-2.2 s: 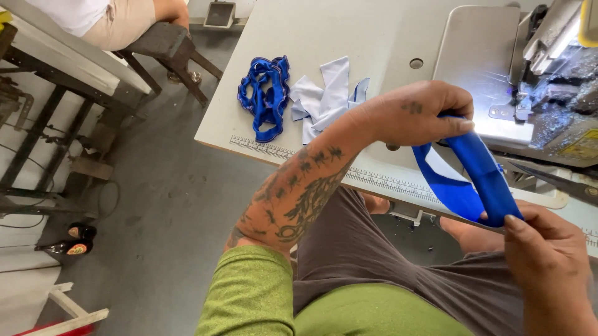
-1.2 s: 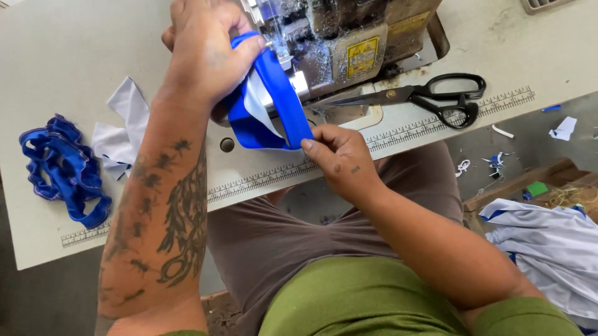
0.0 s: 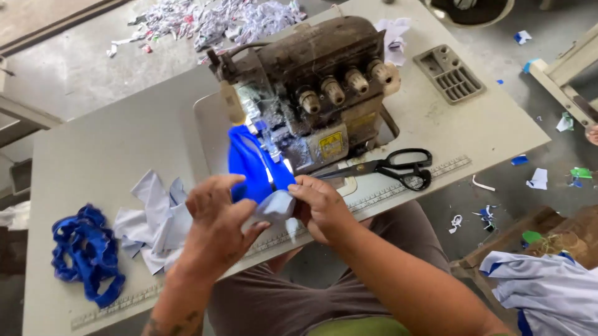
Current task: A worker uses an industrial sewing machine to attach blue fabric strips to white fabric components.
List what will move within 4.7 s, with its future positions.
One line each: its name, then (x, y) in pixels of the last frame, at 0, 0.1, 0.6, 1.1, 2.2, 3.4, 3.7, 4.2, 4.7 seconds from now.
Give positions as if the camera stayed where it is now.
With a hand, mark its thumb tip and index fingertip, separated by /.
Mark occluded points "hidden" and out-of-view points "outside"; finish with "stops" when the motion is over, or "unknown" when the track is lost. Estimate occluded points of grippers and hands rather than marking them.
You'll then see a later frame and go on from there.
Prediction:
blue and white fabric loop: (260, 173) (269, 187) (275, 201) (275, 203) (280, 194) (270, 187) (273, 197) (276, 199) (278, 193)
left hand: (275, 226)/(252, 215) (282, 241)/(258, 245) (278, 255)/(274, 258) (284, 259)/(279, 261) (302, 267)/(298, 265) (277, 247)/(260, 253) (285, 244)/(276, 255) (286, 251)/(276, 259) (289, 251)/(290, 273)
right hand: (292, 186)/(289, 195) (293, 192)/(287, 187) (309, 252)/(302, 200) (318, 272)/(311, 211) (318, 279)/(298, 249) (296, 202)/(282, 178) (306, 239)/(301, 192) (311, 251)/(301, 203) (321, 279)/(307, 216)

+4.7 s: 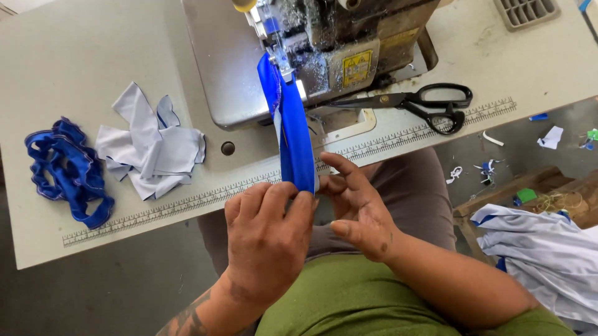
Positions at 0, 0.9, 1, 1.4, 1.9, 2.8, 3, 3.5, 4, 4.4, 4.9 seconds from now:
blue and white fabric loop: (292, 126) (287, 111) (286, 105) (271, 87) (250, 113) (240, 70) (256, 107) (298, 135) (280, 97) (250, 67) (291, 119)
left hand: (301, 194)/(300, 217) (235, 111)/(253, 122) (234, 116)/(249, 126) (239, 72)/(238, 75) (207, 163)/(202, 169) unknown
right hand: (336, 227)/(322, 157) (310, 198)/(298, 169) (308, 186)/(296, 159) (298, 134)/(288, 114) (316, 121)/(284, 116) (271, 111)/(268, 113) (276, 147)/(265, 127) (325, 208)/(317, 199) (304, 144)/(300, 144) (294, 111)/(294, 108) (306, 185)/(307, 187)

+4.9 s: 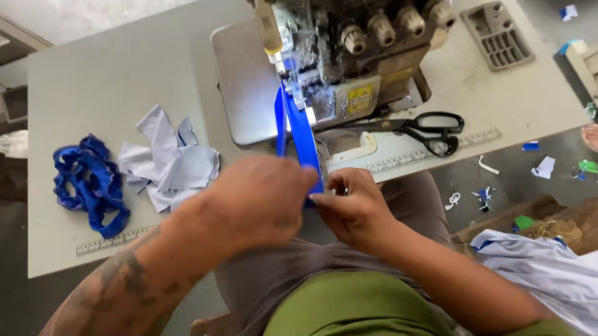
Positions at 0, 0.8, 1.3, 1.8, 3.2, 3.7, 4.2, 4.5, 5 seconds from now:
blue and white fabric loop: (301, 138) (289, 113) (295, 127) (289, 124) (297, 122) (303, 143) (307, 151) (296, 129) (299, 133)
left hand: (284, 200)/(295, 193) (257, 118)/(266, 104) (295, 211)/(294, 213) (288, 196)/(274, 211) (278, 93)/(261, 85) (271, 82)/(271, 81) (259, 76)/(266, 68) (244, 55)/(258, 39) (270, 72)/(264, 55)
right hand: (313, 197)/(313, 199) (309, 155)/(304, 153) (316, 152)/(308, 137) (320, 131)/(320, 116) (309, 175)/(304, 180) (321, 211)/(336, 221) (327, 227)/(323, 240) (311, 188)/(306, 197) (305, 197)/(308, 205)

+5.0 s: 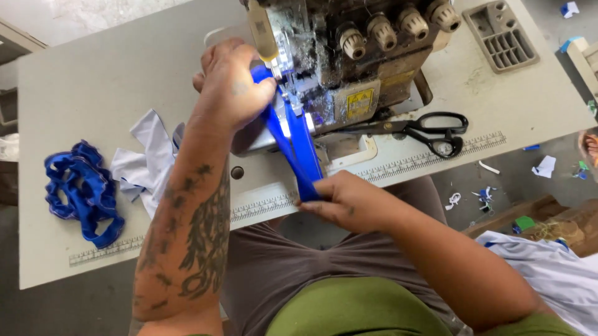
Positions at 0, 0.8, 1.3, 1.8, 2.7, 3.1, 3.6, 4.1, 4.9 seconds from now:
blue and white fabric loop: (295, 140) (306, 169) (293, 126) (294, 144) (299, 151) (283, 116) (292, 143) (304, 167) (278, 104)
left hand: (266, 77)/(260, 59) (258, 75)/(262, 77) (246, 39)/outside (265, 82)/(263, 63) (249, 71)/(259, 54) (233, 27)/(234, 29) (269, 86)/(266, 70) (265, 83)/(266, 84) (226, 28)/(230, 27)
right hand: (301, 206)/(304, 214) (321, 253)/(305, 252) (303, 187)/(291, 188) (301, 211)/(297, 217) (315, 231)/(300, 227) (300, 177)/(288, 180) (303, 210)/(296, 212) (323, 258)/(304, 255) (298, 167)/(283, 168)

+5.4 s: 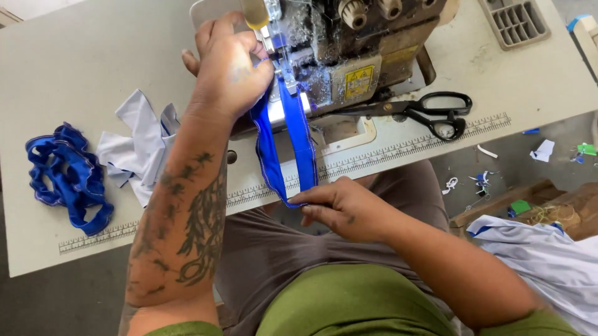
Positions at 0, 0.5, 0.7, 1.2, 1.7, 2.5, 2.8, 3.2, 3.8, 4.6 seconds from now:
blue and white fabric loop: (290, 138) (299, 151) (292, 136) (263, 71) (278, 117) (296, 146) (296, 141) (281, 105) (267, 80) (296, 143)
left hand: (264, 66)/(264, 66) (256, 60)/(258, 65) (237, 45)/(250, 34) (200, 4)/outside (263, 64)/(262, 55) (258, 62)/(264, 63) (259, 60)/(263, 57) (224, 34)/(252, 18) (241, 136)/(249, 121) (258, 65)/(263, 63)
right hand: (305, 213)/(289, 206) (321, 241)/(315, 253) (313, 213)/(304, 222) (295, 142)/(291, 154) (300, 158)/(300, 153) (322, 218)/(310, 218) (321, 217)/(310, 219) (302, 157)/(290, 160) (292, 124)/(279, 126) (319, 219)/(319, 226)

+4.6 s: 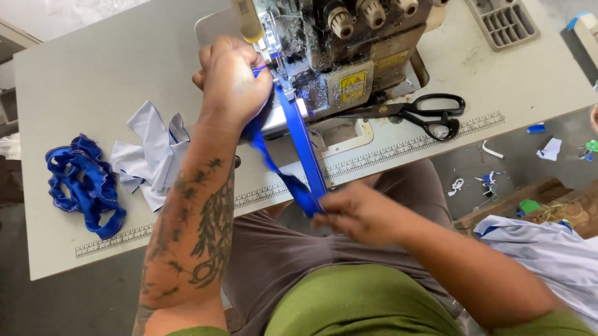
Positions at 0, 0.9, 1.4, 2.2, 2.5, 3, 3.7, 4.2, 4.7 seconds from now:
blue and white fabric loop: (294, 147) (260, 98) (291, 133) (289, 122) (273, 89) (287, 140) (294, 140) (269, 86) (293, 140)
left hand: (258, 76)/(263, 74) (224, 26)/(234, 18) (259, 73)/(264, 74) (229, 56)/(255, 43) (226, 18)/(232, 16) (263, 77)/(265, 68) (241, 66)/(257, 49) (213, 21)/(223, 12) (262, 78)/(266, 77)
right hand: (317, 219)/(318, 226) (292, 150)/(292, 163) (306, 206)/(301, 209) (302, 191)/(290, 196) (289, 150)/(279, 158) (297, 210)/(291, 214) (312, 218)/(299, 221) (288, 151)/(280, 157) (307, 218)/(296, 213)

